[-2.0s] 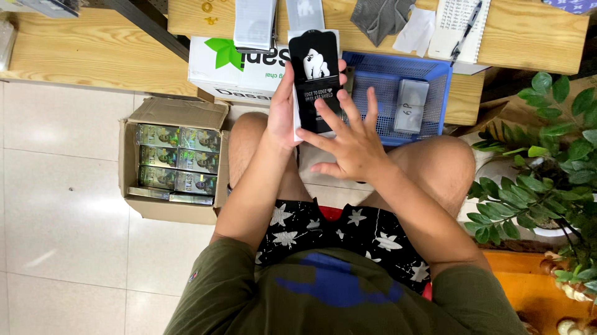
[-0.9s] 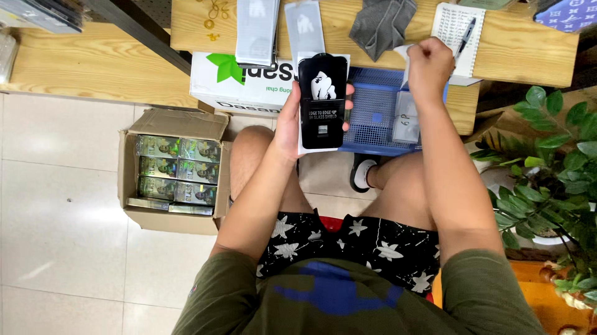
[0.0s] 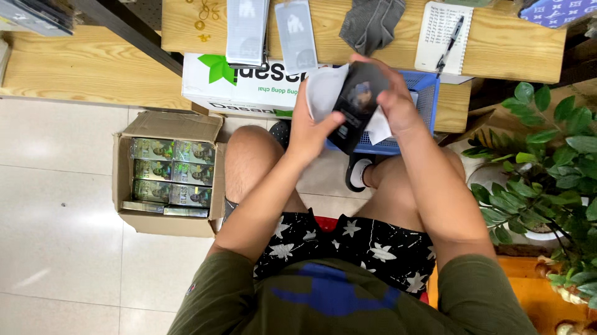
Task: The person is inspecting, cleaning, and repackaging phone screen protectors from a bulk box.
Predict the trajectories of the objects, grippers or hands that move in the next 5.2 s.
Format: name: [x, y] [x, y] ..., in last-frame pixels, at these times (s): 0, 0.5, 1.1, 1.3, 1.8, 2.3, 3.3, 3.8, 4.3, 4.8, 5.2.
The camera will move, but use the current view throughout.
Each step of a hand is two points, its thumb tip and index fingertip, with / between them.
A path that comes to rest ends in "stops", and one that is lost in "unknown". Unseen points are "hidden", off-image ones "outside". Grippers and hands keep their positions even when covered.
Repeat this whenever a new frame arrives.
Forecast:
black glass screen protector: [357, 106] [397, 117] [349, 93] [340, 87] [332, 105] [327, 106] [324, 95] [325, 118] [322, 78] [320, 149] [315, 142]
white protector sleeve: [324, 91] [313, 104] [330, 93] [337, 87] [330, 150] [314, 66] [319, 152] [320, 153] [322, 63] [329, 70] [340, 76]
white cleaning wipe: [379, 126] [374, 123] [369, 120] [355, 135] [368, 114] [365, 96] [310, 135] [338, 91] [318, 104] [323, 96] [329, 87]
left hand: [341, 113]/[323, 74] [302, 87]/[330, 84] [321, 93]/[330, 77] [332, 101]/[341, 78] [311, 86]/[348, 82] [311, 88]/[345, 87] [297, 84]/[341, 93] [310, 84]/[339, 97] [301, 82]/[340, 90] [307, 88]/[339, 90] [315, 85]/[355, 88]
right hand: [377, 97]/[356, 59] [443, 99]/[399, 65] [350, 81]/[365, 48] [331, 88]/[348, 59] [361, 67]/[359, 58] [361, 87]/[362, 54] [318, 149]/[322, 120] [362, 81]/[357, 84] [326, 166]/[316, 118] [305, 170]/[306, 112] [297, 156]/[309, 98]

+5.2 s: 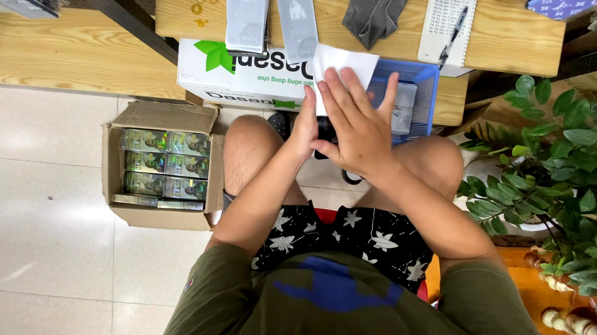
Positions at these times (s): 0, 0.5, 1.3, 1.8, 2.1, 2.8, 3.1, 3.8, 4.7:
black glass screen protector: [325, 130] [325, 136] [321, 90] [326, 119] [332, 64] [329, 75] [348, 75] [340, 103] [328, 75]
white protector sleeve: [351, 62] [366, 70] [317, 45] [322, 142] [309, 55] [323, 119] [329, 147] [332, 147] [323, 140]
white cleaning wipe: [344, 73] [333, 78] [326, 128] [345, 66] [328, 108] [326, 119] [336, 102] [356, 64] [335, 97]
left hand: [330, 70]/[365, 76] [320, 89]/[362, 80] [290, 71]/[349, 78] [318, 89]/[342, 77] [305, 78]/[353, 73] [305, 80]/[349, 73] [321, 88]/[364, 89] [322, 93]/[349, 84] [309, 78]/[347, 73]
right hand: [306, 145]/[318, 85] [300, 149]/[310, 91] [306, 184]/[308, 139] [314, 130]/[324, 71] [309, 169]/[311, 116] [317, 174]/[312, 132] [325, 153]/[325, 104] [341, 123]/[350, 63] [317, 147]/[328, 97]

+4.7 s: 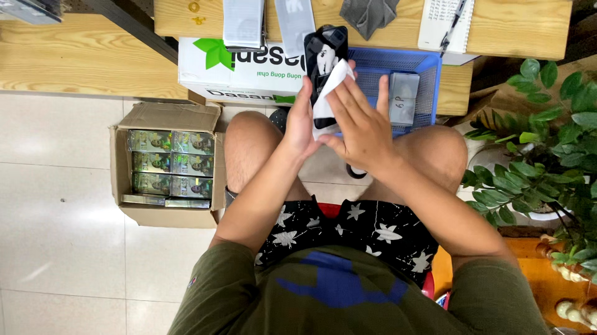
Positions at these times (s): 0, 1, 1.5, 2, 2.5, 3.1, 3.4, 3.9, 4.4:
black glass screen protector: [325, 67] [328, 66] [329, 63] [311, 73] [335, 115] [318, 79] [329, 64] [317, 72] [302, 72]
white protector sleeve: [322, 133] [320, 136] [348, 37] [325, 25] [321, 28] [317, 30] [339, 40] [319, 30] [289, 19]
white cleaning wipe: [332, 88] [342, 75] [326, 98] [331, 109] [350, 46] [326, 121] [342, 81] [334, 90] [330, 115]
left hand: [305, 70]/[344, 65] [315, 74]/[353, 74] [304, 76]/[351, 76] [286, 68]/[329, 58] [327, 89]/[339, 76] [295, 69]/[337, 60] [314, 79]/[342, 74] [296, 69]/[344, 62] [272, 61]/[315, 47]
right hand: [316, 140]/[325, 89] [316, 142]/[323, 88] [312, 165]/[306, 115] [322, 171]/[322, 128] [323, 120]/[329, 55] [312, 181]/[313, 134] [319, 142]/[331, 87] [314, 146]/[326, 98] [347, 123]/[340, 123]

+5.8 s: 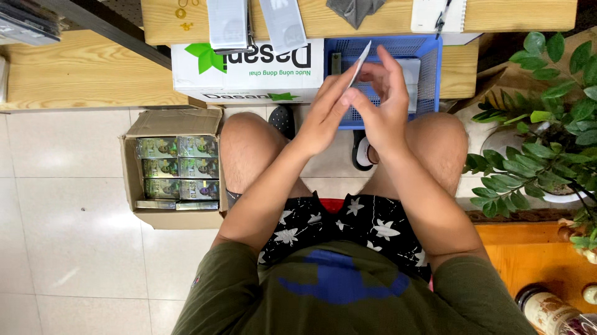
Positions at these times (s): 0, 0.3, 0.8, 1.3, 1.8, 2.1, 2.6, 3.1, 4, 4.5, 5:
black glass screen protector: [357, 71] [370, 102] [401, 109] [405, 101] [434, 84] [443, 78] [439, 74] [418, 70] hidden hidden hidden
white protector sleeve: [358, 63] [346, 76] [330, 77] [338, 79] [346, 87] [354, 83] [353, 86] [352, 89] [337, 102] [321, 76] [227, 16]
left hand: [350, 95]/[356, 64] [337, 92]/[343, 62] [318, 74]/[317, 91] [328, 80]/[326, 90] [336, 90]/[337, 85] [335, 94]/[336, 90] [338, 96]/[340, 97] [343, 98]/[348, 98] [340, 95]/[337, 89] [305, 75]/[310, 83] outside/[203, 6]
right hand: [349, 90]/[380, 49] [400, 84]/[397, 44] [440, 83]/[403, 56] [449, 72]/[417, 50] [495, 74]/[477, 42] [506, 73]/[490, 41] [499, 70]/[487, 40] [455, 70]/[475, 39] [348, 99]/[351, 76] [333, 87]/[333, 93] [310, 93]/[307, 91]

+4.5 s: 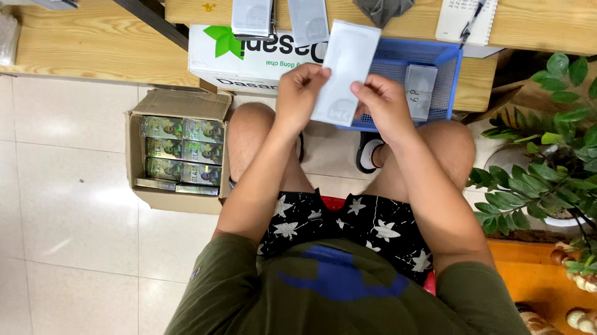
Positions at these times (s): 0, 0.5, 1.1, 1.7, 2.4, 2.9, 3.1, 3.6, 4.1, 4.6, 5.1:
white protector sleeve: [345, 73] [252, 3] [253, 11] stops
white protector sleeve: [308, 20] [308, 20] [319, 26] [380, 57] [374, 43] [350, 88] [351, 91] [330, 136] [362, 222] [353, 219] [330, 246]
black glass screen protector: hidden hidden hidden hidden hidden hidden [351, 25] [336, 52] [386, 135] [394, 136] [343, 163]
screen protector in white sleeve: hidden hidden hidden [324, 44] [316, 16] [313, 23] stops
left hand: [327, 70]/[331, 78] outside [237, 64]/[243, 63] [319, 46]/[321, 39] [316, 40]/[321, 44] [319, 88]/[356, 105] [320, 87]/[347, 113] [305, 100]/[362, 116] [344, 152]/[388, 169] [346, 138]/[395, 157] [321, 138]/[367, 149]
right hand: [354, 86]/[352, 92] [329, 89]/[326, 86] [337, 54]/[337, 63] [390, 78]/[383, 87] [383, 71]/[378, 83] [350, 122]/[346, 123] [350, 119]/[347, 119] [338, 143]/[334, 149] [430, 148]/[379, 102] [474, 95]/[432, 77] [419, 156]/[387, 97]

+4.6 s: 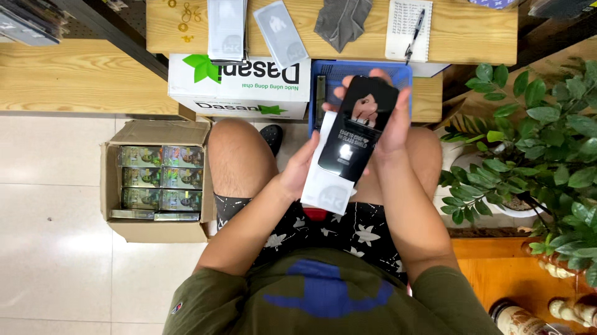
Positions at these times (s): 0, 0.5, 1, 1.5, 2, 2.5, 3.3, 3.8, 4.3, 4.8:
white protector sleeve: [326, 181] [315, 206] [304, 212] [281, 133] [272, 129] [300, 139] [291, 227] [297, 204] [321, 147] [294, 155]
black glass screen protector: [358, 128] [317, 156] [307, 161] [309, 167] [302, 158] [321, 174] [291, 157] [278, 149] [335, 158] [376, 172]
left hand: [318, 132]/[361, 147] [296, 133]/[337, 142] [282, 143]/[313, 141] [283, 152]/[325, 154] [272, 143]/[317, 142] [300, 163]/[340, 152] [257, 142]/[310, 143] [241, 133]/[307, 140] [315, 170]/[325, 134] [283, 145]/[304, 143]
right hand: [416, 87]/[381, 74] [379, 135]/[347, 90] [318, 199]/[303, 146] [337, 211]/[325, 155] [300, 249]/[280, 201] [320, 197]/[313, 133] [287, 259]/[270, 210] [324, 231]/[317, 186] [321, 160]/[347, 112] [425, 152]/[374, 123]

